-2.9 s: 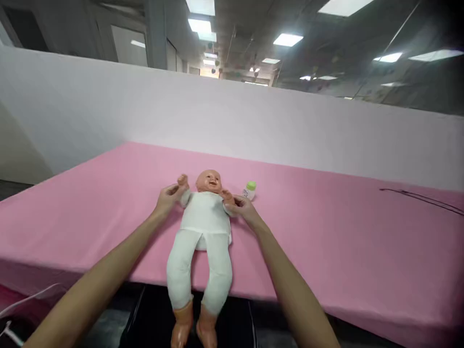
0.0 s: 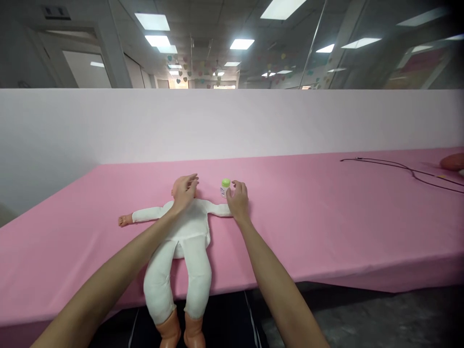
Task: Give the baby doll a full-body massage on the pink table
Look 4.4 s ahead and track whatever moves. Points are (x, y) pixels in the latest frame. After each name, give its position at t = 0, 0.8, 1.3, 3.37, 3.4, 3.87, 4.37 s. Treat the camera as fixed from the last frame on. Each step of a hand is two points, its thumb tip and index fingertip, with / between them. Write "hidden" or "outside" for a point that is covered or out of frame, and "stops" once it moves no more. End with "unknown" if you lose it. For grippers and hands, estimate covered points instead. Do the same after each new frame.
left hand: (196, 180)/(198, 175) (209, 173)/(228, 181) (200, 182)/(223, 189) (136, 221)/(133, 221) (136, 221)/(132, 220) (133, 223)/(130, 222) (163, 221)/(165, 210)
right hand: (230, 189)/(230, 182) (212, 190)/(212, 175) (211, 192)/(215, 180) (231, 208)/(238, 204) (231, 208)/(239, 204) (227, 213)/(233, 203) (208, 215)/(207, 206)

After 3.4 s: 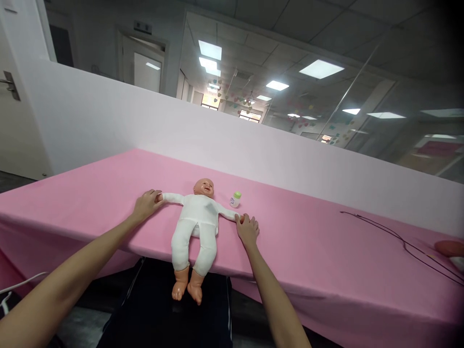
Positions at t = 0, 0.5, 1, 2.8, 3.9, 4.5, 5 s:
left hand: (165, 199)/(161, 197) (163, 200)/(158, 198) (184, 206)/(186, 199) unknown
right hand: (237, 216)/(244, 215) (233, 218)/(239, 213) (218, 215)/(219, 208) (221, 196)/(224, 197) (219, 200)/(220, 206) (219, 213)/(219, 210) (218, 207)/(217, 206)

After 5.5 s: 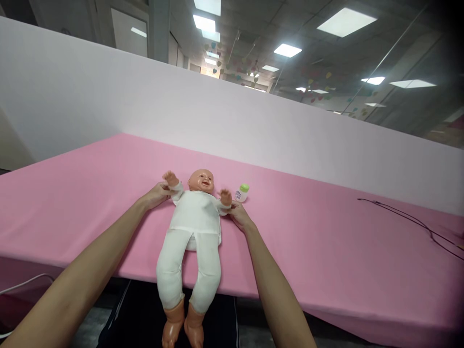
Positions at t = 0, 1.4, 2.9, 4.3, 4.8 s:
left hand: (180, 192)/(180, 190) (177, 199)/(179, 193) (157, 180)/(163, 174) (179, 201)/(189, 195) (226, 173)/(232, 179)
right hand: (220, 208)/(219, 204) (219, 212)/(218, 209) (244, 202)/(244, 200) (215, 201)/(212, 200) (243, 194)/(245, 183)

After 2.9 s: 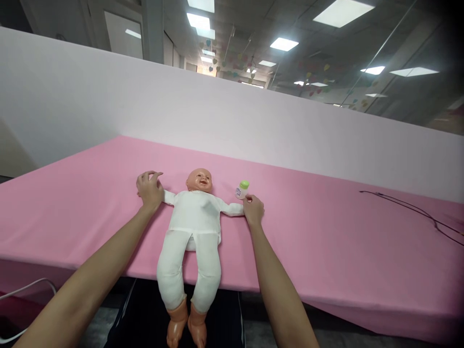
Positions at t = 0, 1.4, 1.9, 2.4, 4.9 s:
left hand: (157, 180)/(163, 174) (179, 200)/(189, 194) (225, 171)/(231, 177) (232, 173)/(243, 180) (193, 208)/(188, 196)
right hand: (245, 199)/(245, 197) (215, 199)/(213, 198) (243, 191)/(245, 180) (239, 195)/(241, 183) (208, 208)/(216, 199)

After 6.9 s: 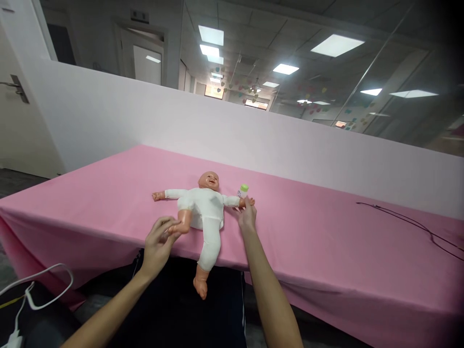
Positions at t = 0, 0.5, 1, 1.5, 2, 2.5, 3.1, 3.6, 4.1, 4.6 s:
left hand: (178, 229)/(181, 222) (186, 219)/(188, 215) (190, 212)/(192, 209) (171, 245)/(175, 239) (197, 199)/(199, 201) (167, 268)/(173, 262) (184, 224)/(186, 219) (188, 210)/(191, 207) (180, 259)/(186, 253) (201, 201)/(202, 201)
right hand: (246, 195)/(243, 198) (236, 193)/(235, 194) (228, 191)/(227, 191) (246, 195)/(244, 199) (214, 202)/(215, 204) (245, 197)/(246, 202) (226, 201)/(227, 202) (222, 200)/(223, 200) (245, 196)/(247, 199) (216, 211)/(214, 209)

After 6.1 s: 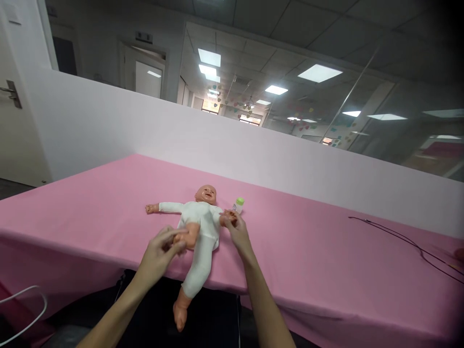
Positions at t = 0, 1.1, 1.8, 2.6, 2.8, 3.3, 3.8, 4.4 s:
left hand: (185, 240)/(188, 233) (195, 211)/(195, 214) (182, 223)/(185, 223) (168, 313)/(174, 299) (175, 326)/(185, 309) (177, 218)/(181, 215) (172, 215)/(166, 211) (174, 190)/(168, 194)
right hand: (222, 218)/(222, 216) (209, 226)/(209, 227) (217, 218)/(217, 216) (245, 216)/(247, 222) (247, 222)/(254, 220) (206, 287)/(209, 266) (228, 289)/(220, 265) (245, 276)/(243, 261)

